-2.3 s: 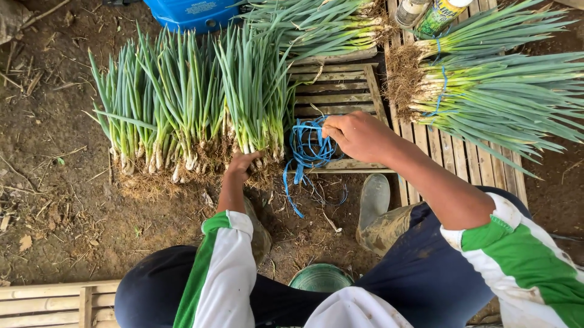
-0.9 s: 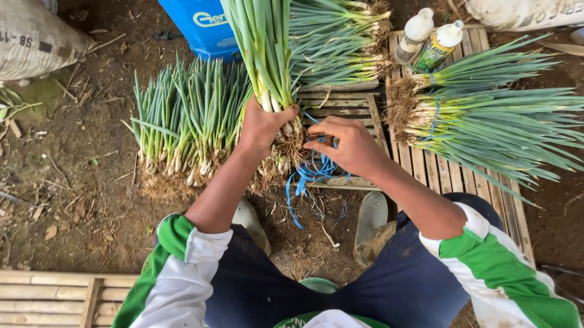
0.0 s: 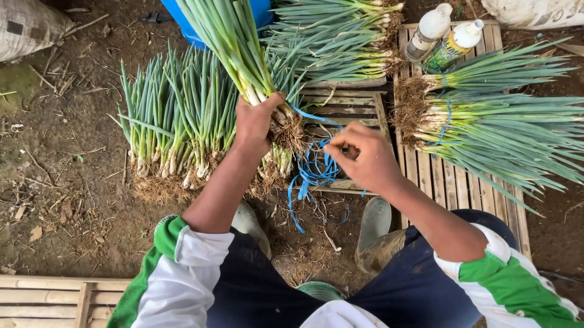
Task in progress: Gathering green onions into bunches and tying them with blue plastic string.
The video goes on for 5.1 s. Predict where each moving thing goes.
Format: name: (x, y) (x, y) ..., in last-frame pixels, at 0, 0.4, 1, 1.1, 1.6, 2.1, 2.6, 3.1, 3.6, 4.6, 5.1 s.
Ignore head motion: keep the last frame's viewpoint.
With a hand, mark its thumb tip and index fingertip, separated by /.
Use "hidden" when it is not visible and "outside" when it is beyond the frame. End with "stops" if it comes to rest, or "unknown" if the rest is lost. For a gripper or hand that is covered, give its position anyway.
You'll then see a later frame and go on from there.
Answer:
bunch of green onions: (239, 53) (262, 59) (251, 61) (236, 56) (244, 65) (242, 61) (274, 70) (284, 75) (284, 82) (283, 80) (271, 77)
strand of blue plastic string: (315, 118) (329, 127) (319, 138) (311, 138) (342, 148) (331, 144) (357, 136) (353, 149) (353, 166) (350, 162) (350, 125)
left hand: (284, 104)/(265, 94) (304, 109)/(285, 94) (291, 96)/(270, 85) (284, 91)/(264, 81) (286, 105)/(267, 97) (287, 99)/(271, 90) (314, 105)/(292, 88) (312, 127)/(281, 105) (307, 130)/(299, 95) (324, 125)/(312, 93) (317, 111)/(288, 95)
right hand: (329, 146)/(331, 149) (330, 147)/(328, 142) (319, 166)/(316, 170) (320, 166)/(317, 166) (316, 151)/(316, 147) (312, 182)/(309, 185) (338, 140)/(333, 136) (327, 157)/(324, 155) (322, 167)/(322, 170) (325, 158)/(327, 156) (335, 137)/(333, 137)

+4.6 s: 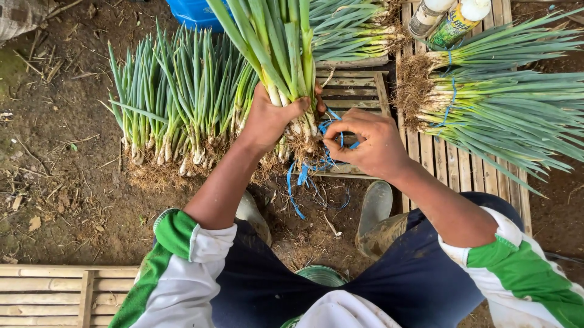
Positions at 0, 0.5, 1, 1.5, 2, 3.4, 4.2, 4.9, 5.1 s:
bunch of green onions: (277, 55) (264, 51) (304, 54) (318, 54) (314, 55) (272, 52) (186, 42) (290, 57) (286, 58)
strand of blue plastic string: (351, 144) (351, 103) (367, 164) (372, 117) (372, 113) (358, 157) (317, 122) (361, 131) (361, 127)
left hand: (323, 104)/(310, 70) (315, 88)/(284, 72) (326, 118)/(322, 84) (335, 123)/(331, 97) (329, 123)/(325, 101) (333, 88)/(313, 73) (242, 57)/(234, 52) (323, 116)/(317, 88) (323, 115)/(315, 87)
right hand: (325, 140)/(327, 138) (335, 117)/(332, 117) (335, 114)/(336, 109) (335, 116)/(341, 108) (342, 111)/(345, 104) (352, 100)/(350, 104) (325, 157)/(323, 148) (325, 132)/(325, 122) (320, 125)/(329, 118)

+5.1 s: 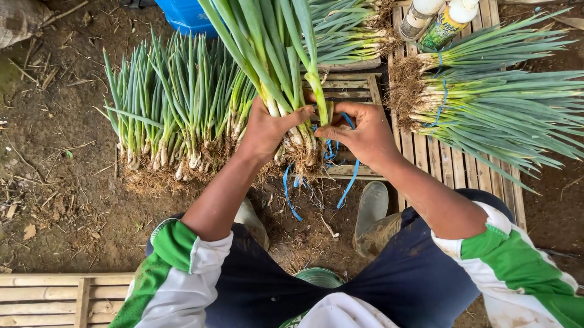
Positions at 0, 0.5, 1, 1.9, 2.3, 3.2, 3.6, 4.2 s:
bunch of green onions: (276, 62) (296, 64) (272, 62) (229, 56) (216, 65) (254, 63) (258, 68) (292, 68)
strand of blue plastic string: (351, 128) (348, 131) (358, 166) (352, 155) (329, 138) (356, 171) (365, 175) (346, 129)
left hand: (313, 116)/(305, 90) (310, 123)/(301, 95) (304, 119)/(293, 88) (301, 78)/(264, 68) (293, 77)/(253, 79) (299, 121)/(272, 114) (306, 124)/(292, 100) (315, 147)/(297, 114)
right hand: (311, 126)/(320, 119) (308, 141)/(319, 137) (325, 120)/(321, 126) (325, 156)/(328, 157) (323, 145)/(317, 137) (317, 140)/(315, 130) (317, 139)/(314, 133) (313, 132)/(317, 126)

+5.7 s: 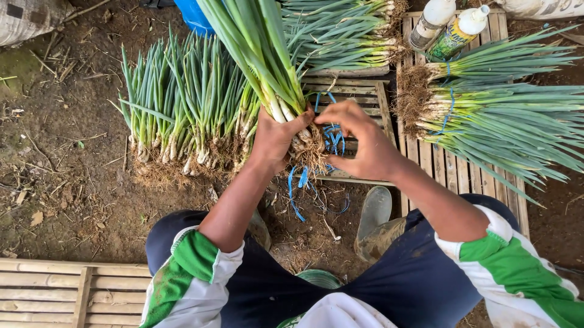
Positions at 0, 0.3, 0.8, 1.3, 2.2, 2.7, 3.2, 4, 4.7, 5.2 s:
bunch of green onions: (265, 62) (343, 68) (395, 78) (398, 77) (342, 72) (345, 71) (364, 73) (388, 83) (351, 74) (351, 77)
strand of blue plastic string: (328, 100) (347, 162) (350, 168) (319, 120) (385, 167) (347, 133) (320, 122) (312, 124) (303, 113) (329, 136)
left hand: (311, 118)/(270, 105) (332, 154)/(313, 109) (347, 167)/(330, 130) (341, 178)/(341, 153) (328, 159)/(327, 135) (316, 162)/(305, 133) (331, 168)/(323, 137) (333, 170)/(325, 123) (316, 155)/(306, 117) (319, 155)/(306, 116)
right hand: (328, 155)/(317, 119) (315, 142)/(322, 108) (333, 125)/(339, 108) (340, 126)/(342, 108) (356, 148)/(351, 127) (359, 158)/(356, 151) (334, 131)/(331, 127) (333, 138)/(328, 130) (344, 148)/(336, 141) (336, 135)/(331, 131)

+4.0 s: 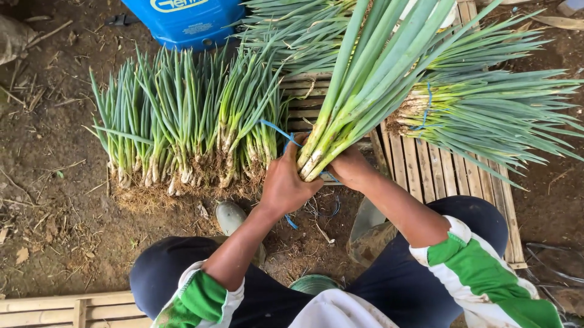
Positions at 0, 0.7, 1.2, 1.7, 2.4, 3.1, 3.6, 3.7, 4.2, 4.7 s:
bunch of green onions: (358, 96) (321, 87) (323, 90) (318, 111) (318, 156) stops
strand of blue plastic string: (290, 138) (278, 131) (305, 152) (292, 151) (311, 189) (316, 186) (314, 190) stops
left hand: (312, 187)/(301, 140) (295, 172)/(281, 134) (298, 171)/(281, 132) (320, 178)/(303, 161) (323, 204)/(304, 189) (312, 195)/(311, 194) (312, 192)/(312, 191) (313, 193)/(311, 192) (314, 197)/(316, 186) (314, 192)/(315, 185)
right hand: (312, 150)/(307, 142) (322, 163)/(313, 157) (311, 152)/(306, 149) (310, 158)/(306, 157) (315, 188)/(314, 185) (321, 194)/(322, 189) (321, 193)/(316, 189) stops

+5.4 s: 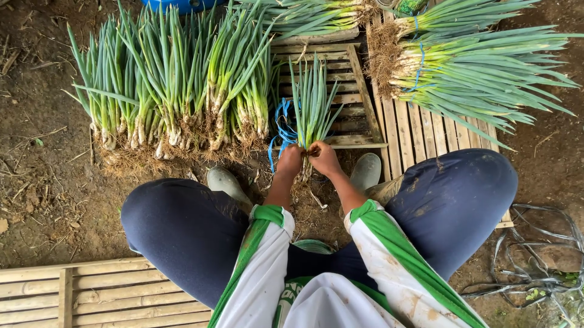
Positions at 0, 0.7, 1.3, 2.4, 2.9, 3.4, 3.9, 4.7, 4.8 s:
left hand: (303, 154)/(306, 155) (302, 155)/(305, 156) (301, 155)/(305, 157) (304, 155)/(307, 155) (294, 156)/(296, 157) (281, 153)/(283, 156) (294, 158)/(297, 154) (293, 152)/(294, 153) (293, 152)/(295, 152)
right hand: (310, 154)/(308, 149) (308, 156)/(311, 156) (308, 155)/(312, 157) (311, 156)/(308, 154) (316, 158)/(313, 156) stops

